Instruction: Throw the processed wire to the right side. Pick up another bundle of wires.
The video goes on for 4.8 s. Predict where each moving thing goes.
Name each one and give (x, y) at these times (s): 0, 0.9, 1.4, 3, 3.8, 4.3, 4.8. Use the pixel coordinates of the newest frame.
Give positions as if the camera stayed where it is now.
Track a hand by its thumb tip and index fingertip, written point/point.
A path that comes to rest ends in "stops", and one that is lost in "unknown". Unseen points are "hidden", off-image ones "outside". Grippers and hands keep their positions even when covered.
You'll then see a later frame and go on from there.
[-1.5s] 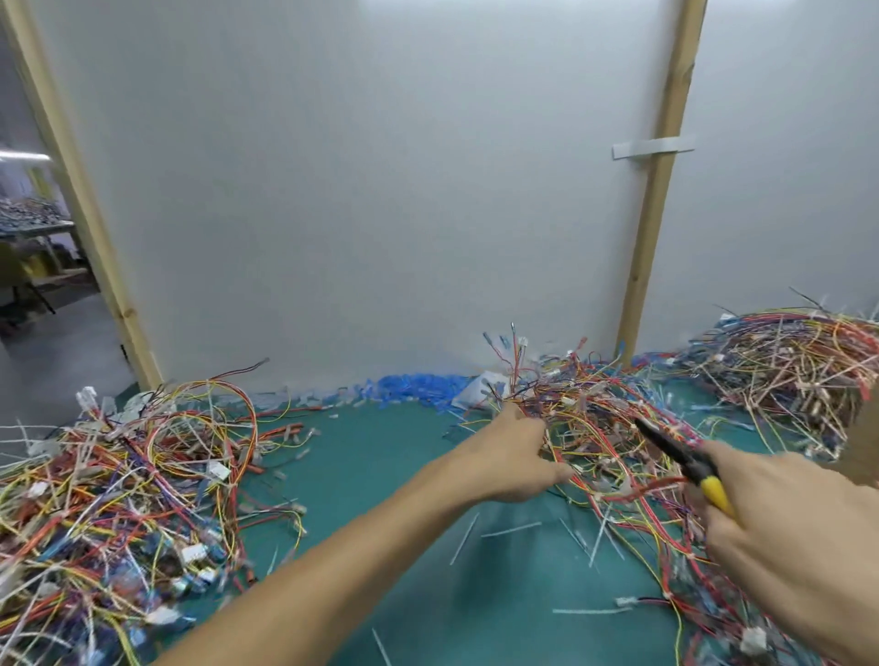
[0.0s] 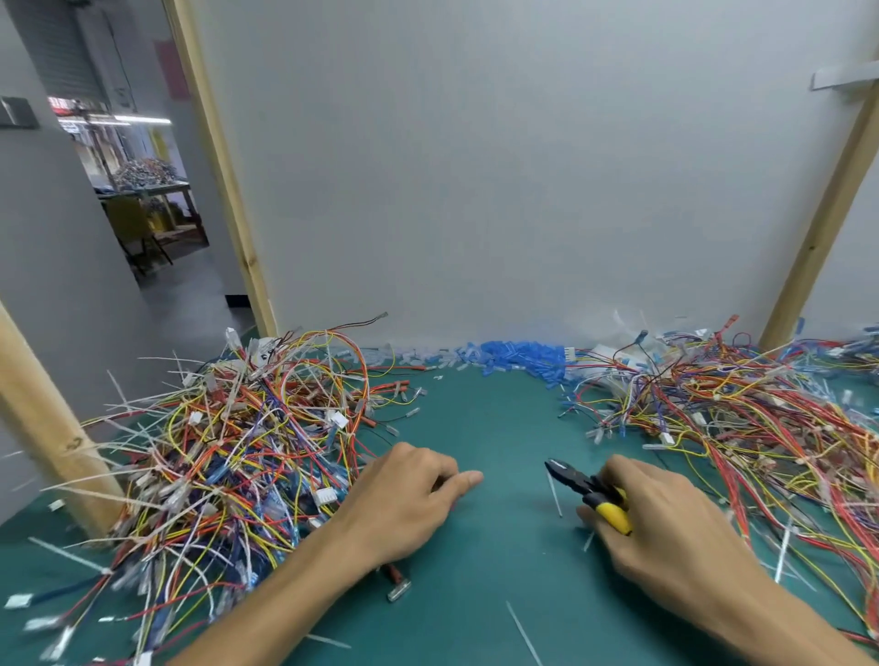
yellow-handled cutting pliers: (599, 500) (576, 529) (574, 529) (622, 493) (749, 471) (783, 460) (827, 444)
red and yellow wire bundle with blue lead: hidden hidden hidden (466, 429) (722, 473) (744, 480) (773, 490)
left hand: (478, 469)/(431, 495) (318, 439)/(303, 440) (377, 435)/(354, 424) (488, 421)/(496, 397) (376, 381)/(335, 343) (349, 371)/(337, 386) (450, 372)/(452, 378)
right hand: (579, 505)/(614, 504) (552, 555)/(588, 544) (549, 547)/(583, 535) (578, 495)/(615, 515) (699, 419)/(719, 426) unknown

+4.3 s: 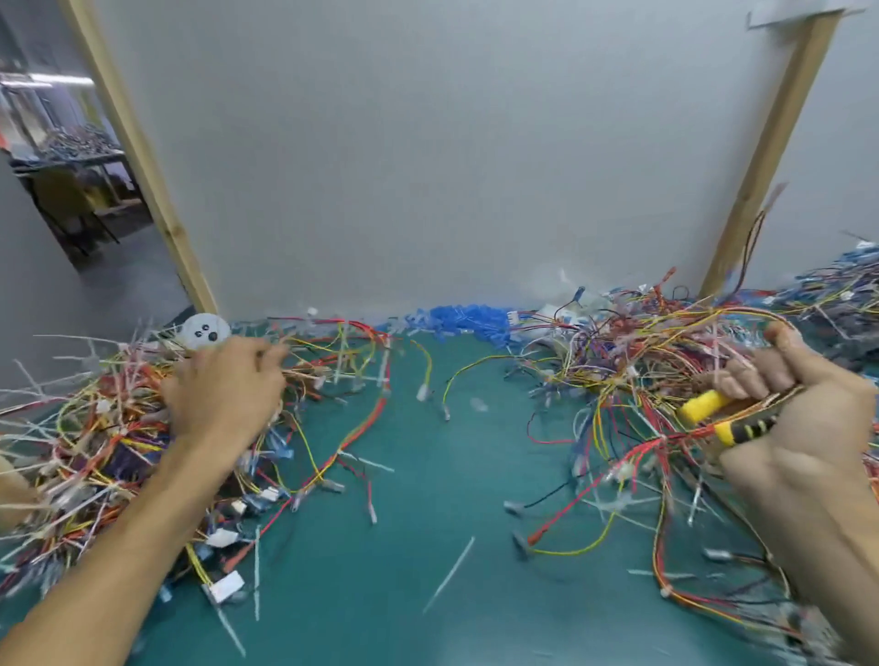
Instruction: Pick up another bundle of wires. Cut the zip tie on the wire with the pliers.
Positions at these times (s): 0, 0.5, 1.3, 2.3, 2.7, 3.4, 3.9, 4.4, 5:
yellow-handled cutting pliers: (692, 404) (726, 386) (540, 524) (618, 406) (592, 414) (562, 444) (557, 453) (564, 461) (585, 411)
red and yellow wire bundle with blue lead: (657, 427) (677, 434) (475, 433) (426, 518) (435, 529) (446, 553) (441, 559) (446, 561) (453, 530)
left hand: (276, 342)/(266, 360) (365, 336)/(372, 343) (475, 363)/(479, 322) (453, 438)/(431, 361) (436, 436)/(446, 403) (451, 452)/(450, 409) (452, 456)/(452, 424) (458, 454)/(443, 418) (472, 478)/(450, 414)

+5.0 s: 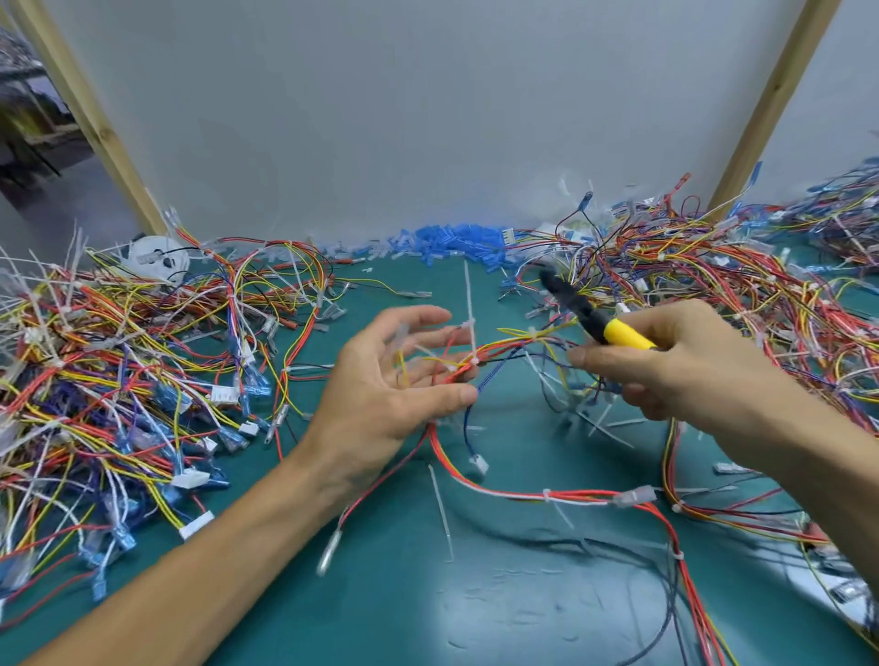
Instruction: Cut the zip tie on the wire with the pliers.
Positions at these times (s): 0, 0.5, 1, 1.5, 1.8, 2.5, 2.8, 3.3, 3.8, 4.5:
yellow-handled cutting pliers: (602, 321) (577, 360) (568, 368) (578, 368) (569, 361) (560, 374) (571, 362) (570, 369) (568, 364) (613, 320)
red and yellow wire bundle with blue lead: (453, 453) (431, 442) (438, 463) (439, 454) (419, 439) (427, 456) (415, 458) (430, 406) (437, 425) (435, 416)
left hand: (474, 398)/(447, 331) (459, 367)/(455, 355) (465, 370)/(457, 353) (461, 360)/(452, 332) (451, 355)/(457, 334) (463, 360)/(462, 349) (469, 373)/(460, 343) (449, 382)/(433, 294) (455, 400)/(440, 291) (453, 399)/(441, 297)
right hand: (565, 354)/(613, 379) (553, 383)/(581, 364) (546, 391)/(586, 383) (554, 381)/(591, 395) (544, 385)/(571, 394) (540, 394)/(583, 390) (539, 381)/(571, 402) (561, 391)/(567, 361) (556, 379)/(572, 356) (582, 334)/(614, 331)

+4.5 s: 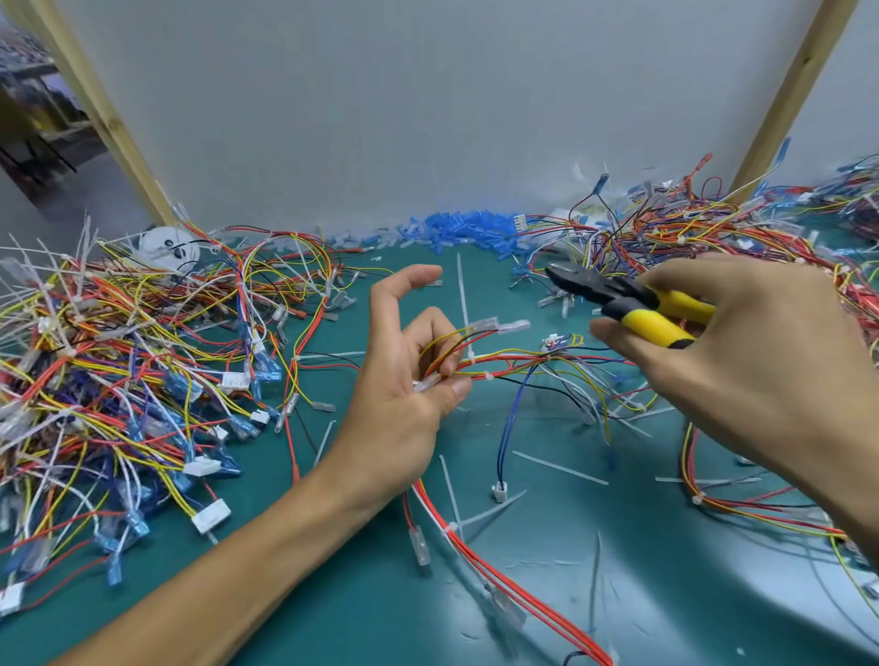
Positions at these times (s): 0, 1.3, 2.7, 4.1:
yellow-handled cutting pliers: (632, 305) (581, 379) (649, 299) (582, 374)
red and yellow wire bundle with blue lead: (446, 405) (451, 434) (433, 394) (449, 428)
left hand: (464, 388)/(452, 283) (469, 400)/(461, 311) (453, 358)/(472, 307) (476, 364)/(490, 370)
right hand: (599, 319)/(633, 317) (550, 394)/(589, 382) (608, 300)/(642, 308) (549, 396)/(557, 372)

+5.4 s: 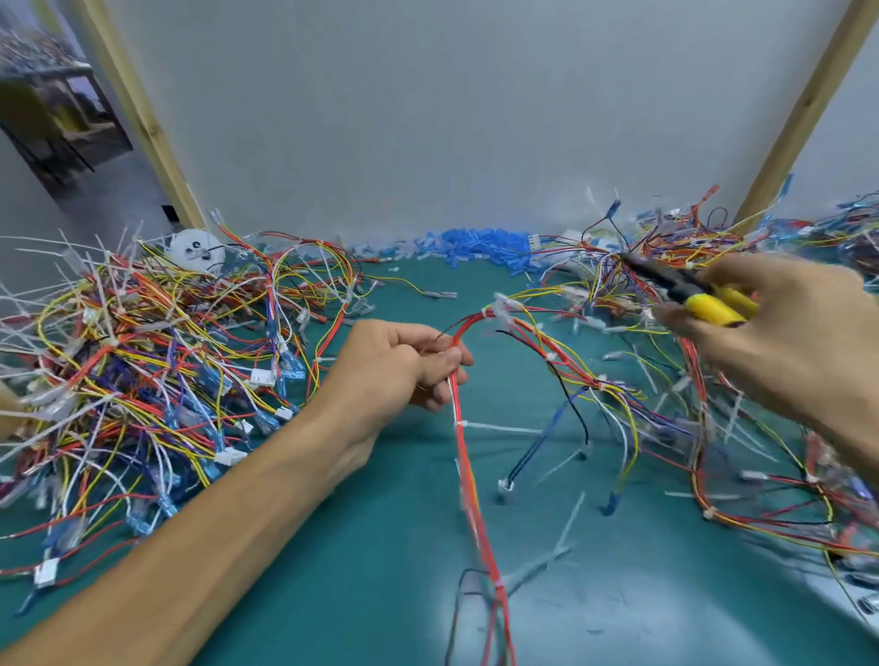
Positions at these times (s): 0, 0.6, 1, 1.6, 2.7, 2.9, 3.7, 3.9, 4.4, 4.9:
yellow-handled cutting pliers: (694, 294) (587, 403) (586, 403) (584, 403) (576, 525) (564, 529) (589, 402) (583, 398) (581, 407) (571, 400)
red and yellow wire bundle with blue lead: (460, 391) (474, 352) (478, 353) (485, 346) (425, 342) (426, 343) (476, 342) stops
left hand: (451, 358)/(464, 364) (448, 323)/(456, 321) (451, 322)/(462, 315) (454, 320)/(466, 313) (388, 308)/(393, 300) (391, 308)/(395, 301) (518, 374)/(513, 375) (511, 369)/(510, 371) (498, 369)/(504, 377) (493, 366)/(499, 375)
right hand: (656, 301)/(708, 292) (542, 418)/(609, 451) unknown

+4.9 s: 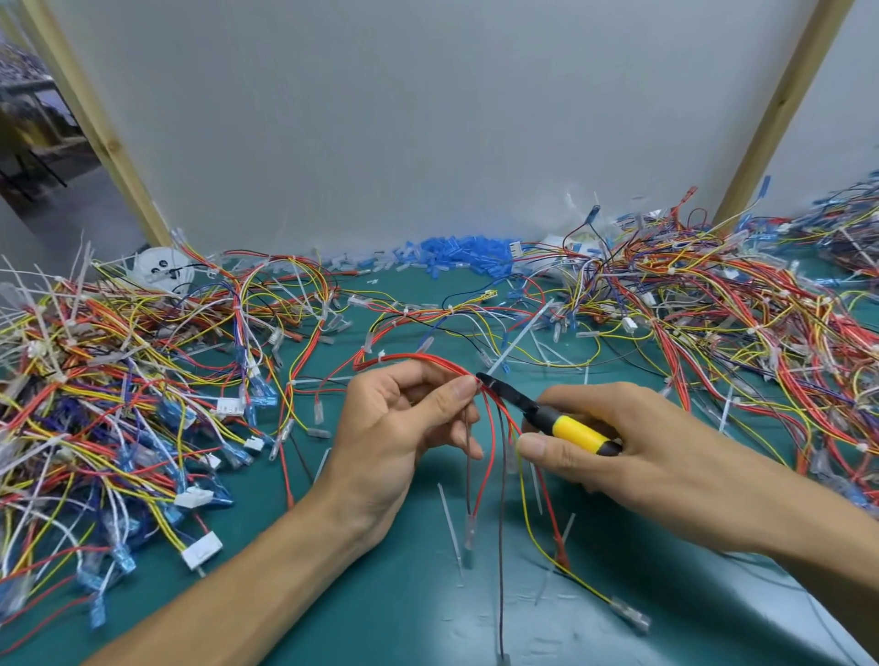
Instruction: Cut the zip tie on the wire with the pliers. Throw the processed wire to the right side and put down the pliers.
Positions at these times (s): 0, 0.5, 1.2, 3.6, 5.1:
yellow-handled cutting pliers: (556, 423) (557, 421) (579, 393) (687, 314) (538, 411)
red and yellow wire bundle with blue lead: (450, 365) (453, 363) (442, 361) (511, 428) hidden
left hand: (473, 389)/(481, 398) (475, 388)/(482, 395) (461, 384)/(469, 386) (401, 329)/(411, 337) (553, 504)/(567, 499)
right hand: (520, 441)/(564, 446) (510, 441)/(594, 453) (527, 406)/(593, 443) (632, 364)/(601, 329) (520, 428)/(550, 392)

